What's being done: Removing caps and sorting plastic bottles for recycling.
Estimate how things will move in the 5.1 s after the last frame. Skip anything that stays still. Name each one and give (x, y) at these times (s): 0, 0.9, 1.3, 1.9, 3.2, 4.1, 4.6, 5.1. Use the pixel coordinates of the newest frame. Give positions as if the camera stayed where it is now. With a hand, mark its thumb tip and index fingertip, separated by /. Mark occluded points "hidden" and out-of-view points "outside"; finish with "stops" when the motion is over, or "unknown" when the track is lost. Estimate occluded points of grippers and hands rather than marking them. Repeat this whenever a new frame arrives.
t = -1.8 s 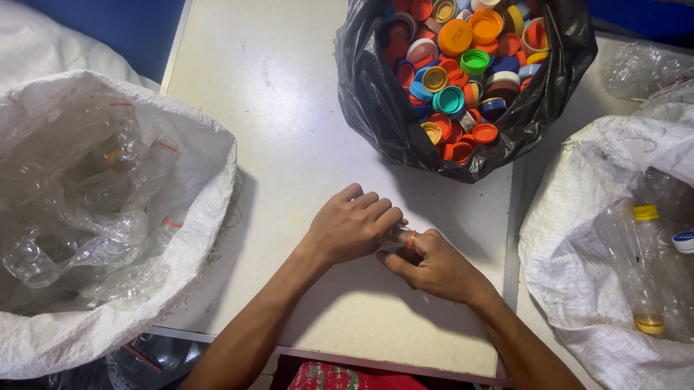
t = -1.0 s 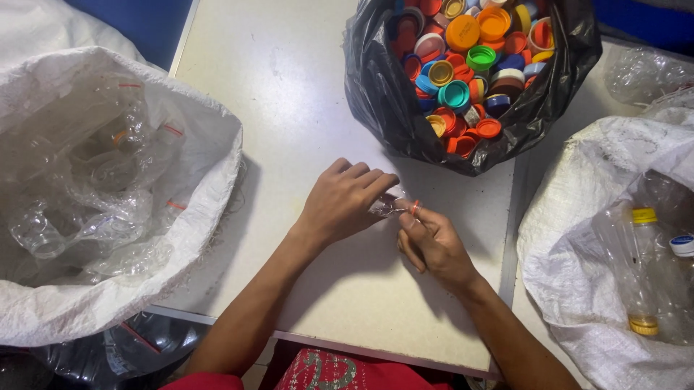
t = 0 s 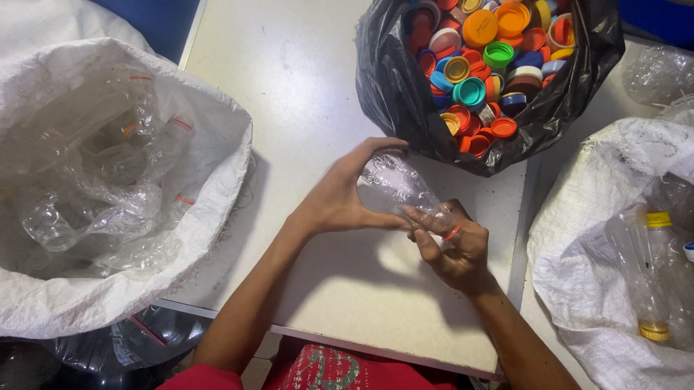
clear plastic bottle with red neck ring: (403, 192) (374, 201) (379, 199) (424, 202) (411, 209) (406, 220) stops
red bottle cap: hidden hidden hidden hidden (446, 197) (439, 217) (436, 212) (434, 209)
left hand: (405, 215)/(401, 147) (321, 135)/(342, 174) (327, 139)/(346, 171) (442, 229)/(433, 180) (433, 227)/(435, 209) (425, 248)/(428, 223) (406, 239)/(424, 196) (396, 240)/(414, 202)
right hand: (418, 227)/(409, 213) (413, 220)/(374, 220) (416, 219)/(399, 221) (478, 199)/(493, 190) (456, 207)/(458, 204) (444, 230)/(438, 205) (439, 225)/(437, 203) (438, 224)/(434, 201)

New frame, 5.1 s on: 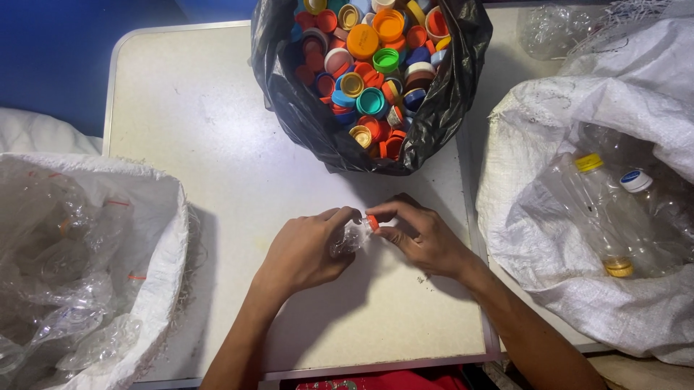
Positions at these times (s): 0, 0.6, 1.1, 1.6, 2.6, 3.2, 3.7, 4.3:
clear plastic bottle with red neck ring: (347, 238) (340, 256) (319, 273) (323, 264) (332, 256) (337, 252) (340, 259) (363, 241)
red bottle cap: (373, 222) (370, 246) (351, 266) (354, 253) (359, 241) (363, 236) (363, 245) hidden
left hand: (347, 261)/(354, 220) (340, 280)/(346, 262) (322, 302)/(326, 296) (332, 291)/(339, 281) (346, 272)/(344, 258) (347, 270)/(346, 254) (345, 280)/(349, 262) (358, 249)/(355, 227)
right hand: (379, 236)/(371, 214) (377, 260)/(370, 239) (370, 277)/(354, 266) (365, 277)/(356, 249) (376, 255)/(363, 235) (377, 248)/(370, 227) (375, 259)/(372, 243) (379, 228)/(391, 241)

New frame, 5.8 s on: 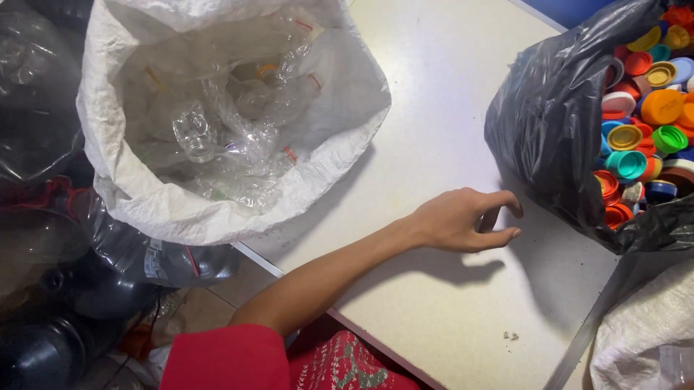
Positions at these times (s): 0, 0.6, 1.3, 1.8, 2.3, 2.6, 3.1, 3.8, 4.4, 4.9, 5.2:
crumpled clear plastic bottle: (284, 108) (301, 115) (415, 181) (495, 275) (528, 328) (553, 302) (543, 278) (502, 259) (508, 243) (497, 244) (483, 222)
left hand: (515, 235)/(516, 219) (507, 205)/(504, 202) (482, 168)/(499, 183) (473, 288)/(495, 298) (507, 366)/(486, 358) (519, 317)/(517, 294) (503, 273)/(502, 252) (496, 273)/(491, 245) (489, 234)/(495, 210) (518, 219)/(527, 185) (474, 159)/(509, 168)

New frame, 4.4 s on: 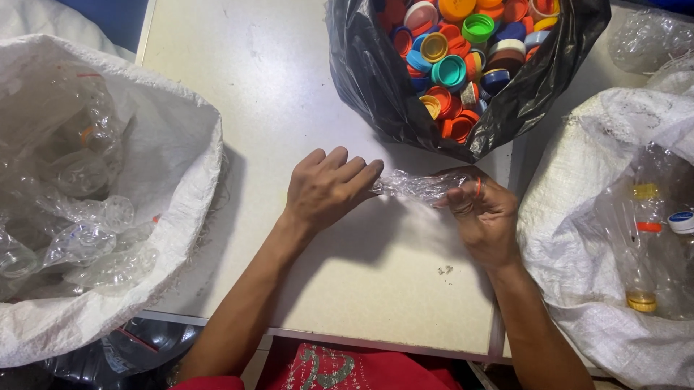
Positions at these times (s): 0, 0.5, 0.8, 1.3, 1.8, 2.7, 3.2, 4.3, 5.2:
crumpled clear plastic bottle: (408, 187) (388, 198) (373, 185) (373, 190) (378, 210) (365, 191) (373, 188) (368, 185) (386, 201)
left hand: (381, 190)/(373, 166) (343, 181)/(372, 136) (299, 139)/(349, 127) (314, 158)/(366, 161) (286, 153)/(346, 185) (342, 128)/(351, 100) (317, 139)/(354, 123) (310, 156)/(335, 148) (194, 176)/(224, 149)
right hand: (445, 199)/(441, 206) (415, 234)/(426, 226) (407, 222)/(409, 214) (427, 209)/(400, 194) (446, 229)/(414, 219) (382, 235)/(390, 218) (398, 223)/(394, 208) (404, 231)/(384, 211) (402, 238)/(401, 224)

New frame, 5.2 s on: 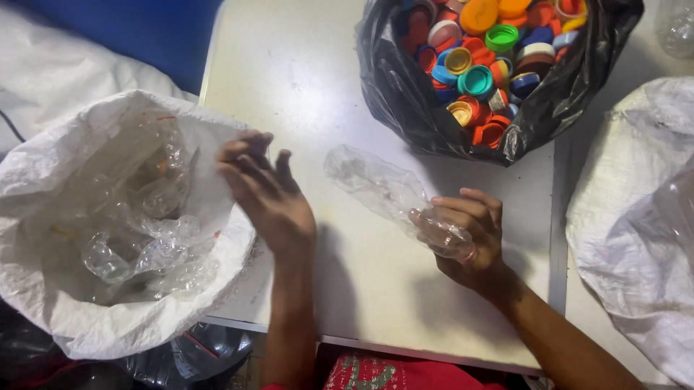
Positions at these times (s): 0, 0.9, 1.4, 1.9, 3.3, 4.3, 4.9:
crumpled clear plastic bottle: (396, 200) (440, 170) (468, 192) (458, 185) (490, 202) (440, 222) (422, 232)
left hand: (218, 175)/(244, 153) (378, 159)/(379, 153) (398, 192)/(390, 185) (387, 164)/(376, 143) (438, 207)/(422, 216) (455, 247)/(436, 210) (456, 237)/(443, 232)
right hand: (414, 236)/(410, 222) (479, 208)/(464, 213) (519, 241)/(530, 216) (484, 224)/(484, 213) (588, 178)/(553, 202) (491, 210)/(486, 201) (583, 95)/(581, 88)

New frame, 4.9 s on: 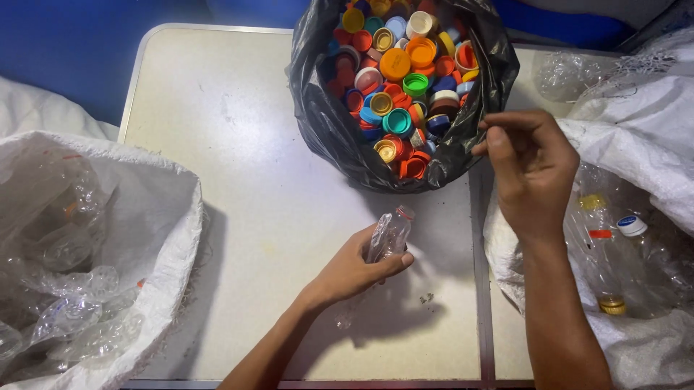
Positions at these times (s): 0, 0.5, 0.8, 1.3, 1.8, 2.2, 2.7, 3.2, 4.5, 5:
crumpled clear plastic bottle: (377, 258) (378, 259) (378, 257) (376, 262) (369, 264) (362, 268) (356, 263) (357, 263) (609, 275) hidden
red bottle cap: hidden hidden hidden (457, 126) (409, 221) (399, 231) (401, 239) (398, 233) outside hidden
left hand: (409, 260)/(397, 255) (410, 256)/(399, 253) (410, 256)/(400, 252) (407, 269)/(399, 256) (397, 265)/(401, 249) (394, 265)/(392, 246) (395, 265)/(383, 267) (399, 260)/(377, 271) (355, 219)/(383, 228) (381, 232)/(380, 231)
right hand: (496, 131)/(494, 124) (461, 78)/(460, 61) (456, 73)/(460, 62) (471, 120)/(487, 118) (421, 232)/(427, 216) (413, 244)/(412, 226) (411, 252)/(399, 228) (401, 241)/(400, 229) (693, 335)/outside unknown

